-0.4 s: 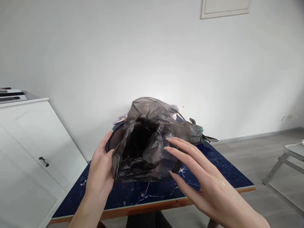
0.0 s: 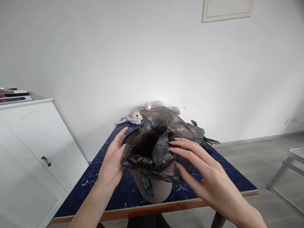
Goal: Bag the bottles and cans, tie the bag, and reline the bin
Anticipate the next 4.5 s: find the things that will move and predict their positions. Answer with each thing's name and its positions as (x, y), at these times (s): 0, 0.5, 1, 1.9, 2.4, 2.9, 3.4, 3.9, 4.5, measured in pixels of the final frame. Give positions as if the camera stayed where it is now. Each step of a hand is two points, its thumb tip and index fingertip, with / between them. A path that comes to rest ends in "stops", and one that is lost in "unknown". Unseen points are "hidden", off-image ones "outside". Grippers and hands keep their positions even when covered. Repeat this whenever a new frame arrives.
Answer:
brown plastic waste bin: (152, 174) (152, 181) stops
black bin liner: (157, 144) (159, 147) (158, 150) (158, 152) (156, 152) (157, 153) (154, 155) stops
left hand: (131, 138)/(127, 128) (135, 121)/(124, 114) (122, 129)/(114, 119) (133, 124)/(129, 128) (133, 129)/(127, 138) unknown
right hand: (180, 164)/(169, 151) (186, 135)/(199, 120) (181, 131)/(193, 122) (171, 126)/(172, 128) (169, 123)/(172, 129) (170, 140)/(172, 139) (161, 148)/(157, 142) (159, 160)/(155, 157) (159, 165)/(159, 164)

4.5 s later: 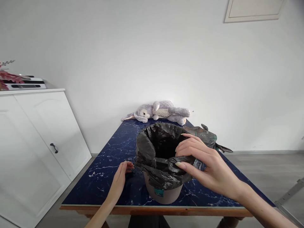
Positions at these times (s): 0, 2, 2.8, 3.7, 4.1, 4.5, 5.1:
brown plastic waste bin: (163, 181) (236, 157) stops
black bin liner: (164, 154) (248, 135) (242, 135) stops
translucent black bag of bottles and cans: (203, 136) (203, 136) (193, 141) (163, 150) (157, 146) (159, 137) (156, 136)
clear water bottle with teal cap: hidden hidden hidden (161, 146) (153, 145) (154, 135) hidden
left hand: (127, 161)/(133, 165) (131, 164)/(134, 168) (136, 172)/(138, 176) (155, 180)/(157, 184) (157, 164)/(158, 159) (151, 148)/(150, 144) (153, 145)/(158, 144)
right hand: (178, 164)/(179, 163) (257, 151)/(254, 136) (183, 131)/(193, 129) (181, 144)/(180, 145) (167, 149)/(164, 152) (164, 148)/(164, 144) (163, 152)/(162, 148)

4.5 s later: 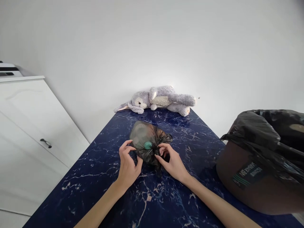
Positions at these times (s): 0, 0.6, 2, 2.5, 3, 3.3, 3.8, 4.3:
translucent black bag of bottles and cans: (148, 143) (145, 141) (139, 139) (139, 147) (132, 157) stops
clear water bottle with teal cap: (143, 137) hidden hidden hidden (127, 159) stops
left hand: (139, 155)/(137, 151) (142, 152)/(148, 150) (124, 140)/(128, 148) (119, 133)/(124, 132) (100, 153)/(98, 147) (118, 190)/(127, 178) (123, 186)/(133, 177) (124, 165)/(126, 166)
right hand: (157, 155)/(158, 148) (155, 160)/(153, 154) (158, 159)/(156, 159) (161, 171)/(155, 174) (151, 183)/(141, 184) (144, 181)/(145, 178) (151, 191)/(135, 189) (149, 190)/(140, 191)

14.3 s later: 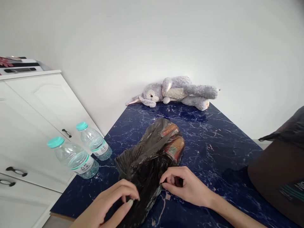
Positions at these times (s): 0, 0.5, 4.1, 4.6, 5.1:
translucent black bag of bottles and cans: (148, 161) (150, 160) (145, 165) (141, 170) (141, 172)
left hand: (128, 206)/(135, 201) (139, 185)/(147, 170) unknown
right hand: (161, 185)/(161, 186) (161, 186)/(160, 187) (179, 149)/(178, 150) (181, 148)/(179, 150) (175, 158)/(170, 160)

